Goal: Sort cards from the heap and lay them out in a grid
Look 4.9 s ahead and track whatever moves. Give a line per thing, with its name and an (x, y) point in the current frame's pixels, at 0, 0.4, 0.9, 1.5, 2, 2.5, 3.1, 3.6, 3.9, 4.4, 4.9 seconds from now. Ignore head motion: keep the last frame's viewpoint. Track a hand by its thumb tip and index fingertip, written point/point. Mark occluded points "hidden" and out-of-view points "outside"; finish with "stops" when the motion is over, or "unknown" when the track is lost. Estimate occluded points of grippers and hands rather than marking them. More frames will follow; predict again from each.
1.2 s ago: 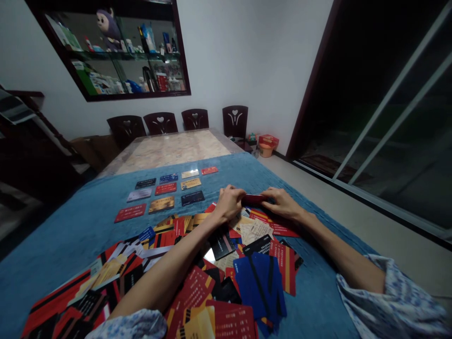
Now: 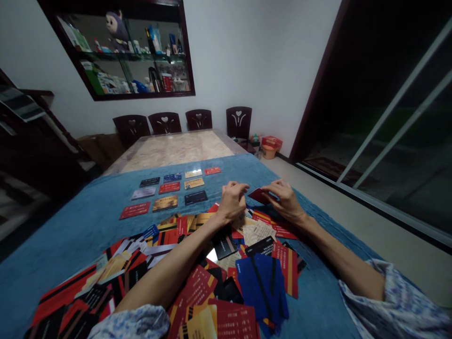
red card with white text: (260, 196) (255, 199) (248, 196) (247, 195) (245, 192) (226, 190) (180, 190) (160, 189) stops
left hand: (240, 196)/(251, 190) (244, 200)/(254, 194) (235, 199)/(243, 193) (235, 199)/(242, 191) (235, 199)/(240, 184) (216, 196)/(223, 182) (183, 198)/(187, 188) (167, 197)/(169, 188) (159, 197)/(165, 189) (159, 196)/(165, 189) (158, 197)/(163, 195)
right hand: (264, 193)/(259, 192) (258, 197)/(253, 195) (260, 200)/(252, 191) (258, 200)/(251, 186) (255, 197)/(252, 183) (240, 194)/(238, 180) (204, 195)/(203, 183) (184, 193)/(186, 188) (178, 193)/(181, 188) stops

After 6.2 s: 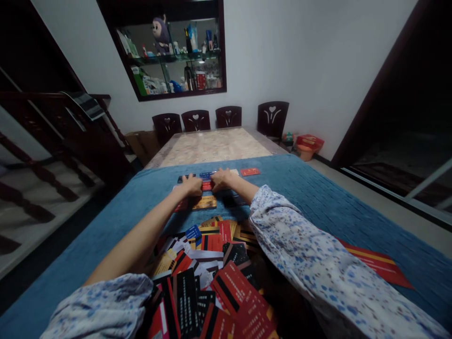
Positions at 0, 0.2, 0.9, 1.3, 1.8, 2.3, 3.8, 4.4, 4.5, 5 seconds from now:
gold patterned card: (252, 227) (252, 227) (252, 227) (252, 227) (252, 226) (254, 226) (253, 217) (251, 212) (250, 212) (252, 207)
left hand: (198, 195)/(201, 191) (197, 194)/(201, 189) (212, 196)/(213, 189) (224, 213)/(231, 206) (244, 237)/(246, 236) (247, 237)/(246, 242) (246, 222)/(249, 229) (237, 220)/(251, 208) (237, 220)/(250, 207) (238, 219)/(248, 201)
right hand: (216, 191)/(215, 185) (216, 190)/(215, 184) (252, 188)/(249, 190) (268, 208)/(266, 208) (264, 241)/(264, 230) (266, 238)/(260, 228) (264, 222)/(263, 227) (265, 215)/(260, 215) (265, 214)/(259, 212) (264, 210)/(258, 207)

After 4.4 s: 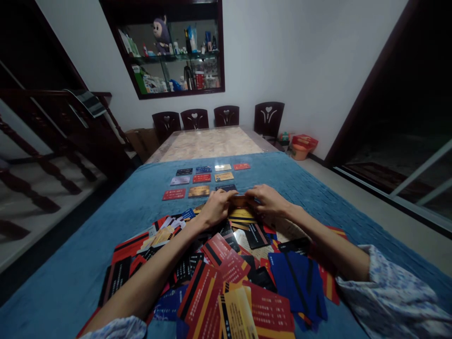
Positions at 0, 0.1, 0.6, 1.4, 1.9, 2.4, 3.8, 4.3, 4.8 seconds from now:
gold patterned card: (239, 200) (239, 200) (240, 196) (238, 193) (229, 189) (207, 185) (197, 191) (197, 190) (201, 190)
left hand: (226, 204)/(238, 195) (225, 205)/(237, 194) (227, 204)/(236, 189) (226, 198)/(232, 183) (219, 197)/(224, 184) (200, 192)/(203, 183) (190, 200)/(191, 197) (189, 199)/(192, 194) (193, 195)/(198, 188)
right hand: (250, 201)/(246, 202) (249, 200)/(245, 199) (249, 197)/(244, 195) (245, 200)/(241, 187) (240, 196)/(236, 184) (216, 193)/(214, 181) (208, 196)/(208, 193) (207, 197)/(208, 192) (223, 183)/(222, 180)

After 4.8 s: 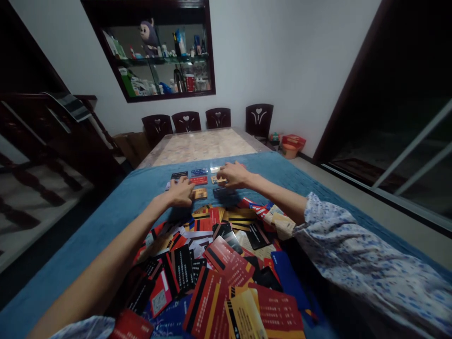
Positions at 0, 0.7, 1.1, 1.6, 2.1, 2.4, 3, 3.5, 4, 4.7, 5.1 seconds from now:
cream card with small print: (280, 220) (280, 220) (280, 220) (280, 220) (289, 217) (287, 215) (287, 212) (286, 203) (278, 197) (279, 193) (278, 193)
left hand: (190, 199)/(196, 191) (244, 209)/(250, 202) (278, 229)/(291, 222) (277, 219)/(290, 219) (278, 211)/(278, 210) (287, 223)/(276, 220) (277, 221)/(273, 224) (269, 205)/(269, 212) (265, 201)/(272, 199) (265, 198)/(273, 188) (263, 201)/(269, 188)
right hand: (220, 185)/(220, 182) (275, 194)/(275, 197) (286, 199)/(285, 203) (289, 205)/(283, 206) (294, 221)/(278, 209) (288, 220)/(279, 207) (289, 220)/(280, 208) (291, 204)/(285, 207) (286, 200)/(281, 193) (287, 200)/(280, 188) (286, 199)/(278, 187)

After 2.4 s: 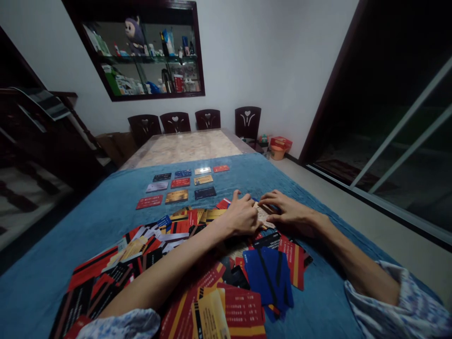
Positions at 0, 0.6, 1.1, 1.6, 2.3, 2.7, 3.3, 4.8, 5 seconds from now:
cream card with small print: (262, 216) (261, 213) (261, 204) (256, 198) (257, 194) (256, 194) (249, 190) (203, 164) (202, 165)
left hand: (261, 223)/(253, 221) (252, 221)/(249, 225) (245, 207)/(245, 214) (243, 202)/(250, 200) (243, 199)/(251, 190) (242, 203)/(248, 190) (239, 196)/(241, 190) (197, 174)/(199, 173) (196, 175)/(198, 173)
right hand: (263, 220)/(257, 208) (264, 220)/(257, 209) (266, 205)/(261, 208) (263, 201)/(259, 195) (263, 201)/(258, 190) (263, 200)/(256, 188) (258, 199)/(252, 187) (214, 173)/(213, 171) (212, 172)/(210, 170)

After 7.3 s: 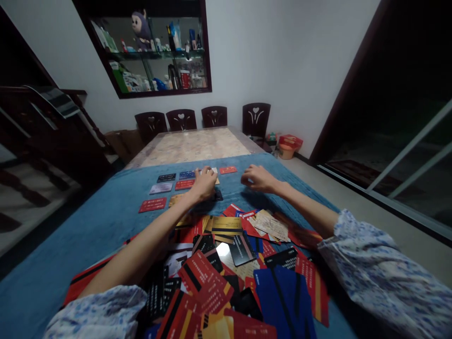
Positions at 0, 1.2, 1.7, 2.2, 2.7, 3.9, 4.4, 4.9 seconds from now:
gold card with black stripe: (227, 225) (230, 224) (230, 223) (226, 216) (226, 210) (226, 207) stops
left hand: (209, 186)/(218, 179) (223, 232)/(221, 232) (224, 230)/(220, 235) (217, 215)/(223, 220) (213, 214)/(221, 207) (214, 213)/(219, 204) (215, 212)/(220, 199) (213, 212)/(217, 201)
right hand: (245, 182)/(243, 186) (237, 237)/(238, 227) (240, 228)/(239, 227) unknown

